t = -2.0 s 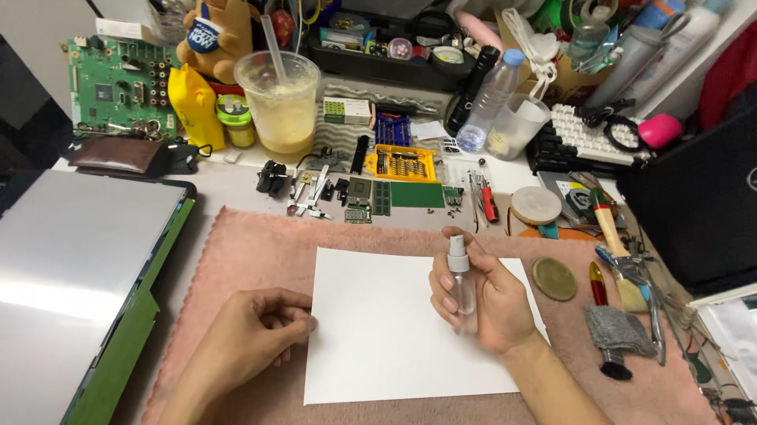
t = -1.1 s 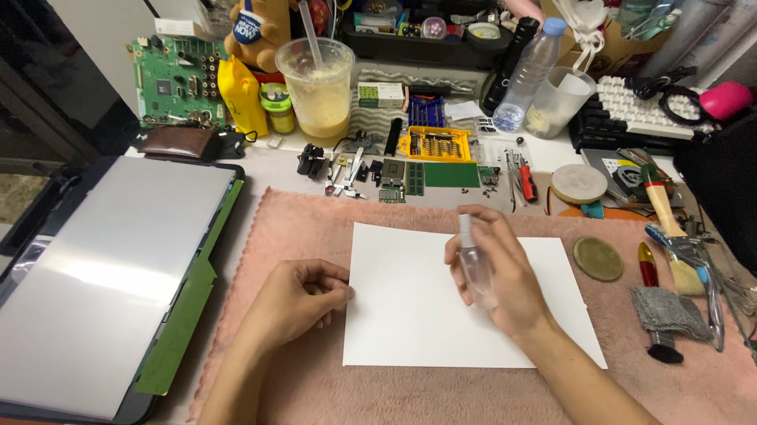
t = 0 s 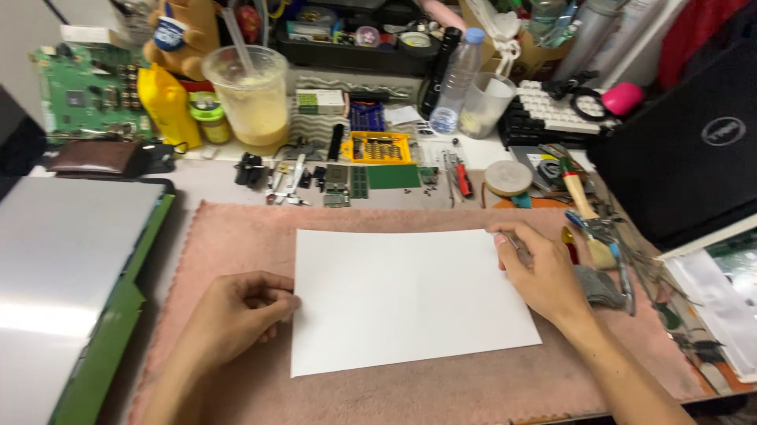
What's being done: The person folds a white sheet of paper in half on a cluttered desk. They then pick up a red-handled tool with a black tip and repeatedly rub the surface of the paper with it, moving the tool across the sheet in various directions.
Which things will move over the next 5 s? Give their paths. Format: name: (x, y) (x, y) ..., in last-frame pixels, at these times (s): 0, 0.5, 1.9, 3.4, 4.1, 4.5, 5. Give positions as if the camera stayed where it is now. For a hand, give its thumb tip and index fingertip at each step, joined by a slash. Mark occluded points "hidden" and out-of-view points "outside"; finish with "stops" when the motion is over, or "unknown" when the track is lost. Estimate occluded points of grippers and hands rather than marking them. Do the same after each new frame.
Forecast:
grey folded cloth: (598, 286) (598, 286) (598, 286) (599, 294) (532, 236) stops
red-handled brush with black bristles: (571, 251) (571, 251) (571, 251) (571, 251) (571, 251) (572, 268) (587, 250)
left hand: (297, 302)/(297, 297) (298, 303)/(297, 299) (297, 305)/(309, 290) (284, 285)/(289, 272) (288, 283)/(292, 272) (302, 290)/(309, 278) (393, 328)/(401, 322)
right hand: (500, 241)/(489, 235) (520, 305)/(505, 296) (410, 173)/(411, 159) (599, 292)/(595, 289) (563, 241)/(564, 238) (553, 257)/(567, 235) (565, 247)/(567, 239)

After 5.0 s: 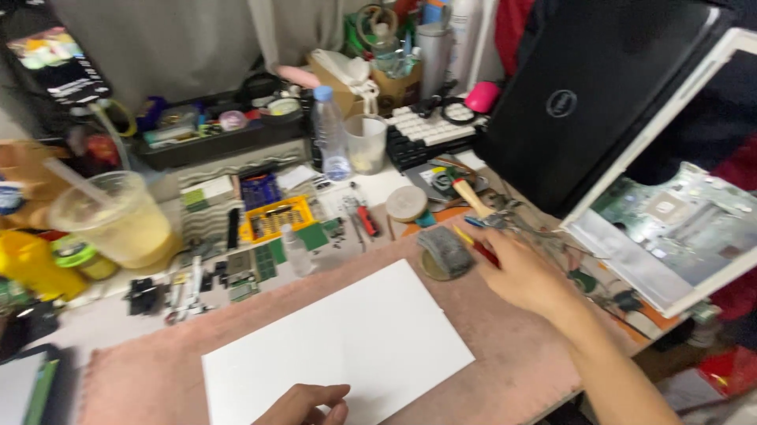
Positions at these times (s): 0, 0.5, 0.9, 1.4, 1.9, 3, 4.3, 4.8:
grey folded cloth: (445, 250) (458, 243) (472, 241) stops
red-handled brush with black bristles: (486, 254) (480, 208) (502, 209) (370, 301) (181, 331) outside (190, 344) outside
left hand: (340, 403)/(350, 389) (307, 390)/(315, 379) (237, 391)/(243, 384) (202, 419)/(193, 422) outside/(188, 372) (152, 412)/(161, 403) (168, 413)/(170, 404) (173, 414)/(173, 405)
right hand: (476, 253)/(477, 243) (464, 231)/(462, 217) (481, 197)/(484, 221) (367, 313)/(369, 310) (213, 340)/(205, 325) outside (227, 359)/(234, 356) outside

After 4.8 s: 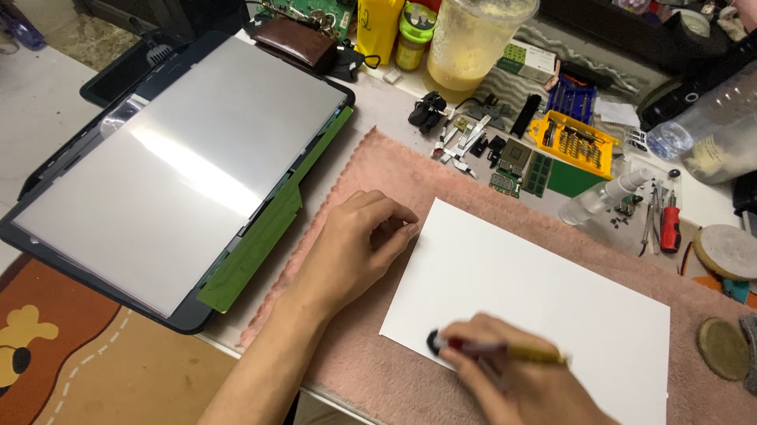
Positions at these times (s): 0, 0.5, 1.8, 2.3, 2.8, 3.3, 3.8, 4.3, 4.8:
red-handled brush with black bristles: (491, 349) (534, 197) (512, 367) (553, 210) (537, 378) (572, 238) (573, 331) (589, 299) (594, 275)
left hand: (413, 232)/(416, 225) (419, 245)/(421, 230) (416, 246)/(416, 242) (414, 245)/(416, 238) (416, 246)/(418, 240) (415, 242)/(417, 234) (506, 355)/(484, 343) (508, 405)/(486, 386) (516, 390)/(485, 383)
right hand: (447, 346)/(436, 334) (499, 221)/(494, 213) (484, 377)/(475, 367) (524, 230)/(526, 242) (514, 387)/(503, 376) (543, 256)/(529, 257) (547, 344)/(535, 332) (558, 314)/(544, 305) (565, 293)/(549, 287)

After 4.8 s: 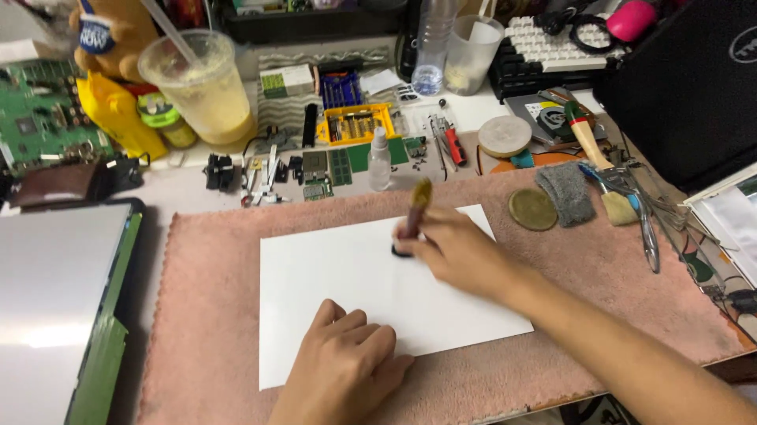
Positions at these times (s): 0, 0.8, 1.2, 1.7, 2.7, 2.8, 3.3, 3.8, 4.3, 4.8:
red-handled brush with black bristles: (413, 220) (410, 190) (442, 278) (428, 185) (461, 182) (465, 183) (484, 251) (459, 170) (538, 299) (491, 190)
left hand: (405, 349)/(372, 363) (419, 343)/(383, 359) (414, 333)/(390, 357) (419, 333)/(400, 362) (414, 325)/(400, 351) (417, 321)/(398, 348) (422, 322)/(408, 342) (418, 314)/(404, 345) (425, 318)/(410, 347) (427, 329)/(405, 346)
right hand: (399, 248)/(394, 248) (399, 206)/(394, 205) (430, 299)/(419, 295) (416, 210)/(412, 209) (441, 203)/(432, 198) (444, 200)/(435, 194) (469, 268)/(460, 262) (447, 196)/(442, 195) (510, 310)/(500, 306) (474, 209)/(463, 206)

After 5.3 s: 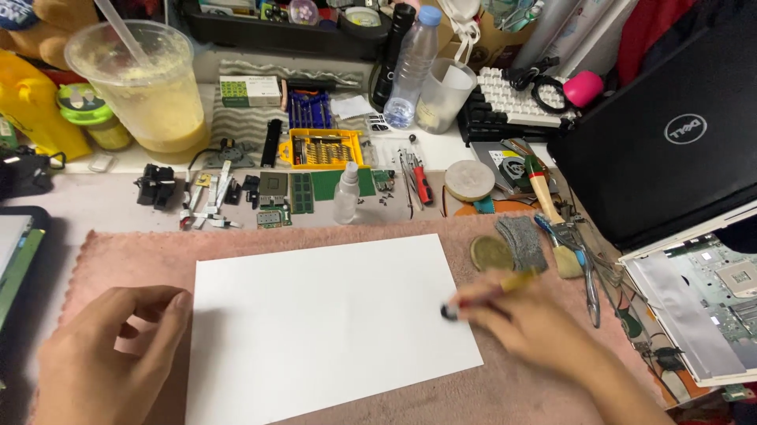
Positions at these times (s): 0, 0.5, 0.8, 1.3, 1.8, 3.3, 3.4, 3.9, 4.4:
white paper sheet: (329, 325) (329, 325) (351, 329) (345, 342) (342, 339) (343, 333) stops
red-handled brush with black bristles: (485, 296) (498, 185) (428, 224) (218, 275) (445, 212) (453, 218) (397, 231) (303, 265) (479, 225)
left hand: (181, 304)/(182, 299) (200, 324)/(192, 297) (203, 350)/(182, 289) (196, 374)/(177, 297) (194, 374)/(187, 314) (172, 332)/(174, 305) (163, 325)/(171, 303) (163, 324)/(169, 305) (173, 332)/(178, 309)
right hand: (466, 310)/(452, 307) (447, 204)/(443, 192) (375, 255)/(375, 235) (182, 304)/(196, 313) (405, 236)/(403, 229) (411, 236)/(411, 232) (354, 257)/(354, 253) (272, 291)/(272, 292) (441, 246)/(444, 236)

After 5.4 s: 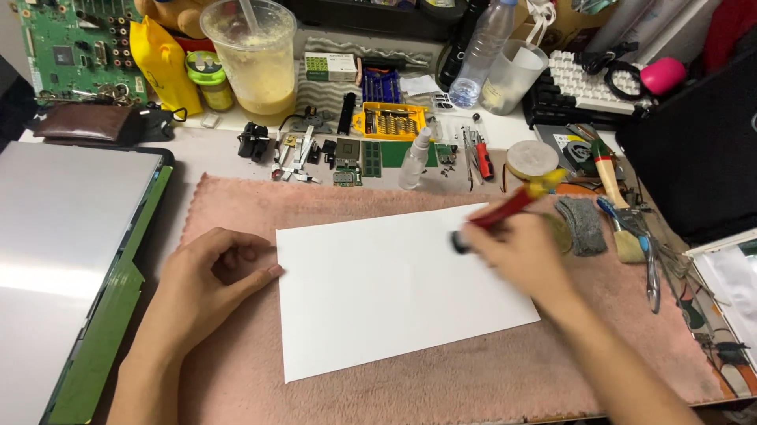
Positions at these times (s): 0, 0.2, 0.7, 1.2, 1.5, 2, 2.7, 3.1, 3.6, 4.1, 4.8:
red-handled brush with black bristles: (506, 210) (553, 205) (293, 253) (523, 225) (553, 222) (365, 278) (438, 254) (370, 275) (577, 247) (320, 296) (508, 267)
right hand: (464, 231)/(464, 223) (511, 223)/(510, 219) (274, 268)/(285, 278) (477, 246)/(475, 242) (497, 239)/(497, 233) (340, 285)/(338, 289) (388, 271)/(392, 266) (335, 295)/(336, 294) (529, 257)/(527, 253) (302, 311)/(303, 314) (456, 281)/(457, 275)

